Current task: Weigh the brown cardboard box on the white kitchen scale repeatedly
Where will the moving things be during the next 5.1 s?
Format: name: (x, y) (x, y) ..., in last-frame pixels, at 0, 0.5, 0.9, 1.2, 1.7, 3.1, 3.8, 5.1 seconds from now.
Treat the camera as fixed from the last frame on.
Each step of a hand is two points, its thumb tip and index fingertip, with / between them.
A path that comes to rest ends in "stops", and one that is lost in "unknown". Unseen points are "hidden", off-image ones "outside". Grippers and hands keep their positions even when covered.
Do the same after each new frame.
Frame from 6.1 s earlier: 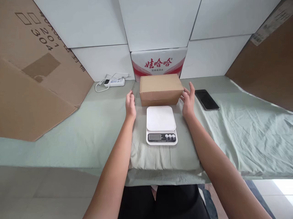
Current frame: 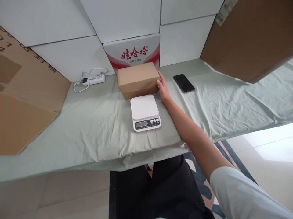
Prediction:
small brown cardboard box: (138, 80) (138, 80) (138, 80) (139, 79) (141, 80) (139, 78) (139, 79) (144, 90)
right hand: (157, 78)/(156, 71) (156, 79)/(157, 71) (157, 80)/(156, 71) (156, 80)/(156, 71) (161, 91)/(167, 73) (155, 82)/(158, 68) (155, 82)/(157, 71) (165, 101)/(169, 83)

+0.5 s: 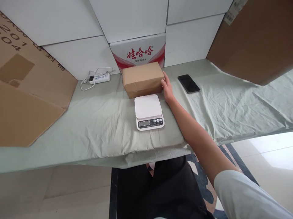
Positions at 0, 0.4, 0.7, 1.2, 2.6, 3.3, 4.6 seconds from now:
small brown cardboard box: (143, 79) (143, 79) (143, 79) (146, 79) (143, 77) (143, 79) (148, 89)
right hand: (160, 78)/(161, 70) (161, 80)/(161, 71) (160, 80)/(160, 71) (165, 91)/(172, 73) (160, 82)/(163, 68) (159, 81)/(161, 71) (169, 101)/(174, 83)

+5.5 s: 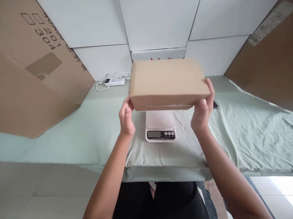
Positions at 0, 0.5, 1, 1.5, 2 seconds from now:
small brown cardboard box: (168, 84) (161, 87) stops
left hand: (128, 110)/(137, 96) (136, 91)/(142, 91) (137, 91)/(143, 92) (134, 91)/(140, 91) (137, 91)/(143, 90)
right hand: (198, 105)/(202, 83) (179, 93)/(179, 82) (178, 91)/(179, 82) (179, 91)/(183, 81) (179, 91)/(182, 82)

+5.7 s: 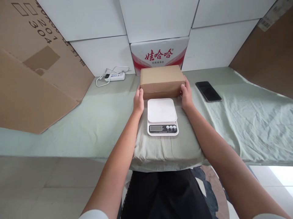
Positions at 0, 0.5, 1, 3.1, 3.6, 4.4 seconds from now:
small brown cardboard box: (162, 81) (162, 81) (162, 81) (163, 81) (167, 94) (166, 95)
right hand: (181, 84)/(178, 74) (182, 84)/(179, 74) (181, 84)/(179, 76) (181, 84)/(180, 76) (190, 109)/(194, 89) (190, 107)/(194, 90)

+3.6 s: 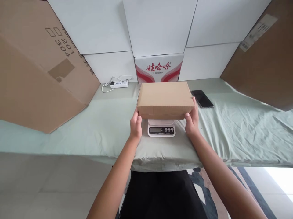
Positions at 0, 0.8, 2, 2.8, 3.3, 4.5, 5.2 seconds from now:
small brown cardboard box: (165, 100) (165, 101) (164, 101) (165, 100) (163, 86) (162, 89) (162, 89)
left hand: (139, 114)/(143, 104) (138, 114)/(142, 105) (138, 114)/(142, 104) (139, 114)/(142, 104) (141, 90)/(144, 88) (122, 96)/(124, 92) (135, 93)/(135, 90)
right hand: (184, 113)/(188, 96) (184, 111)/(187, 97) (185, 110)/(187, 96) (185, 112)/(188, 96) (181, 91)/(185, 77) (182, 93)/(187, 83) (180, 93)/(182, 86)

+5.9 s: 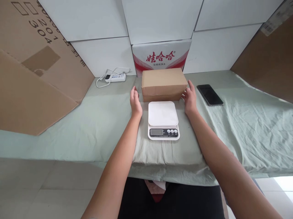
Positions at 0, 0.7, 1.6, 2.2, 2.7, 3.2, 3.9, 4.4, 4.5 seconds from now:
small brown cardboard box: (164, 84) (166, 78) (169, 100) (163, 81) (162, 85) (162, 84) (169, 96) (170, 99) (170, 98)
left hand: (133, 89)/(135, 85) (136, 93)/(141, 84) (132, 119)/(139, 105) (136, 87)/(143, 85) (131, 87)/(136, 86) (138, 89)/(144, 88) (137, 118)/(142, 104) (135, 118)/(139, 104) (135, 119)/(141, 105)
right hand: (186, 89)/(186, 79) (187, 93)/(192, 74) (198, 116)/(200, 97) (182, 89)/(185, 75) (188, 87)/(189, 77) (181, 89)/(183, 78) (190, 115)/(199, 93) (196, 114)/(200, 94) (197, 114)/(201, 93)

